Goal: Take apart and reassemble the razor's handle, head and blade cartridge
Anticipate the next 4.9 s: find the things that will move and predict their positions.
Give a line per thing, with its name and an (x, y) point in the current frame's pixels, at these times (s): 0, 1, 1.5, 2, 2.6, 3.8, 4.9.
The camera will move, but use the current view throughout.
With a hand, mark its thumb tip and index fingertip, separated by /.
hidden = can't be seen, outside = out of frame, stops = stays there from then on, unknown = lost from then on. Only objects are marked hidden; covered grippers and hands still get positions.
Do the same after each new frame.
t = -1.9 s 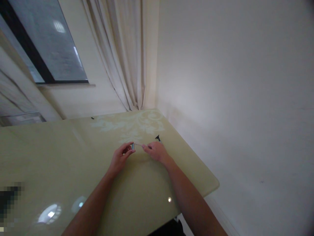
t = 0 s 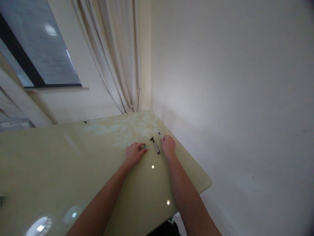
black and silver razor handle: (156, 147) (153, 142) (152, 141) (113, 152) (107, 159) stops
green razor blade cartridge: (145, 147) (145, 148) (111, 156) (96, 161) (92, 161) (87, 163) (87, 163)
green razor blade cartridge: (152, 138) (151, 139) (151, 139) (112, 149) (105, 149) stops
white toothbrush with dark bristles: (162, 138) (165, 143) (165, 143) (165, 143) (165, 143) (115, 150) (108, 151)
left hand: (146, 149)/(145, 145) (146, 149)/(146, 145) (111, 158)/(112, 155) (97, 162)/(98, 158) (94, 162)/(95, 158) (113, 164)/(104, 174) (114, 161)/(106, 170)
right hand: (162, 139)/(162, 141) (148, 138)/(149, 141) (155, 144)/(154, 141) (118, 154)/(117, 151) (130, 146)/(133, 142) (122, 154)/(121, 149) (129, 154)/(132, 153)

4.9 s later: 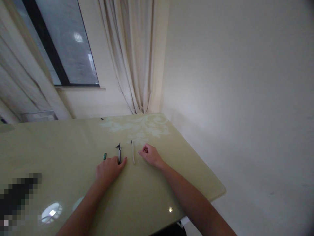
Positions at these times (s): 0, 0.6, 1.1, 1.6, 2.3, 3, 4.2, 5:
black and silver razor handle: (120, 155) (132, 156) (141, 146) (134, 157) (135, 157) (135, 158) (135, 158) (137, 155)
green razor blade cartridge: (118, 146) (133, 142) (137, 142) (130, 156) (130, 157) (130, 157) (130, 156) (126, 154)
left hand: (126, 158)/(118, 167) (133, 161)/(130, 168) (123, 155)/(128, 156) (132, 162)/(133, 151) (133, 162)/(133, 153) (132, 161)/(132, 151) (132, 162)/(132, 151) (130, 159)/(127, 149)
right hand: (140, 153)/(143, 153) (138, 148)/(134, 155) (138, 150)/(139, 156) (136, 156)/(139, 168) (136, 158)/(143, 165) (136, 158)/(144, 164) (136, 159)/(144, 165) (138, 156)/(146, 163)

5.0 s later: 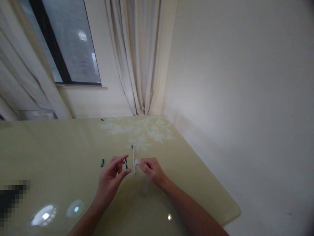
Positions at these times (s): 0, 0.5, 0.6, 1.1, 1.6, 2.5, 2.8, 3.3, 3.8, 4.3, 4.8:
black and silver razor handle: (138, 163) (155, 146) (159, 145) (168, 144) (165, 146) (150, 150) (144, 162) (146, 161) (142, 169) (142, 162) (139, 167)
green razor blade cartridge: (103, 163) (103, 163) (103, 163) (103, 163) (103, 163) (108, 160) (134, 167) (135, 164) (131, 163) (127, 162) (128, 163)
green razor blade cartridge: (126, 163) (149, 161) (154, 157) (158, 150) stops
left hand: (129, 167)/(127, 155) (149, 165)/(150, 156) (153, 161)/(154, 153) (158, 154)/(156, 148) (153, 156)/(153, 146) (111, 163)/(109, 158) (136, 172)/(134, 163) (131, 169)/(131, 160) (133, 169)/(136, 171) (127, 168)/(129, 160) (129, 171)/(130, 160)
right hand: (139, 164)/(147, 172) (157, 143)/(158, 155) (159, 141)/(160, 154) (168, 137)/(166, 148) (165, 138)/(164, 151) (148, 150)/(150, 161) (133, 168)/(135, 170) (133, 168)/(136, 167) (133, 171)/(133, 168) (136, 165)/(136, 161) (134, 170)/(131, 170)

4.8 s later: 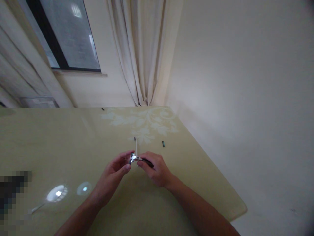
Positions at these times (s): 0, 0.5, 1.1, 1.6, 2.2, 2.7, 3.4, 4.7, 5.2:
black and silver razor handle: (142, 160) (142, 161) (143, 161) (143, 163) (143, 160) (143, 162) (170, 137) hidden (174, 146)
green razor blade cartridge: (131, 158) (131, 159) (130, 160) (131, 162) (132, 159) (131, 161) (165, 132) hidden (170, 137)
white toothbrush with dark bristles: (137, 147) (137, 147) (137, 147) (137, 147) (137, 147) (137, 147) (137, 147) (136, 143) (151, 140)
left hand: (132, 164)/(133, 152) (132, 164)/(133, 153) (132, 165)/(132, 153) (134, 166)/(134, 155) (132, 166)/(132, 150) (134, 165)/(135, 154) (137, 171)/(140, 158) (131, 154)/(129, 155) (160, 145)/(158, 139)
right hand: (137, 163)/(134, 162) (137, 164)/(134, 163) (137, 164)/(133, 164) (136, 166)/(135, 169) (137, 163)/(136, 164) (138, 165)/(135, 165) (165, 135)/(165, 138) (163, 135)/(162, 142) unknown

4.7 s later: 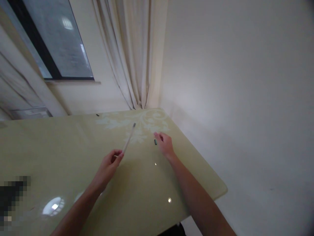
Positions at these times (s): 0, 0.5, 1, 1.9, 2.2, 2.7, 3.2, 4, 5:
green razor blade cartridge: (156, 142) (154, 142) (140, 152) (134, 157) (136, 161) (127, 154) stops
white toothbrush with dark bristles: (128, 142) (141, 138) (152, 135) (142, 148) (141, 148) (140, 147) (135, 154) (135, 154) (133, 156)
left hand: (125, 153)/(124, 156) (154, 144)/(152, 138) (142, 153)/(141, 151) (133, 161)/(133, 155) (136, 164)/(135, 160) (130, 158)/(129, 149) stops

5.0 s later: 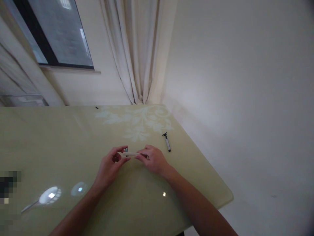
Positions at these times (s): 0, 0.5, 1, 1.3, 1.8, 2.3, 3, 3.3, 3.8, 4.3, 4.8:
right hand: (136, 155)/(136, 155) (138, 153)/(139, 157) (136, 156)/(136, 157) (138, 155)/(138, 157) (137, 155)/(137, 156) (138, 154)/(139, 158) (138, 155)/(138, 157) (138, 155)/(139, 158) (138, 156)/(140, 159) stops

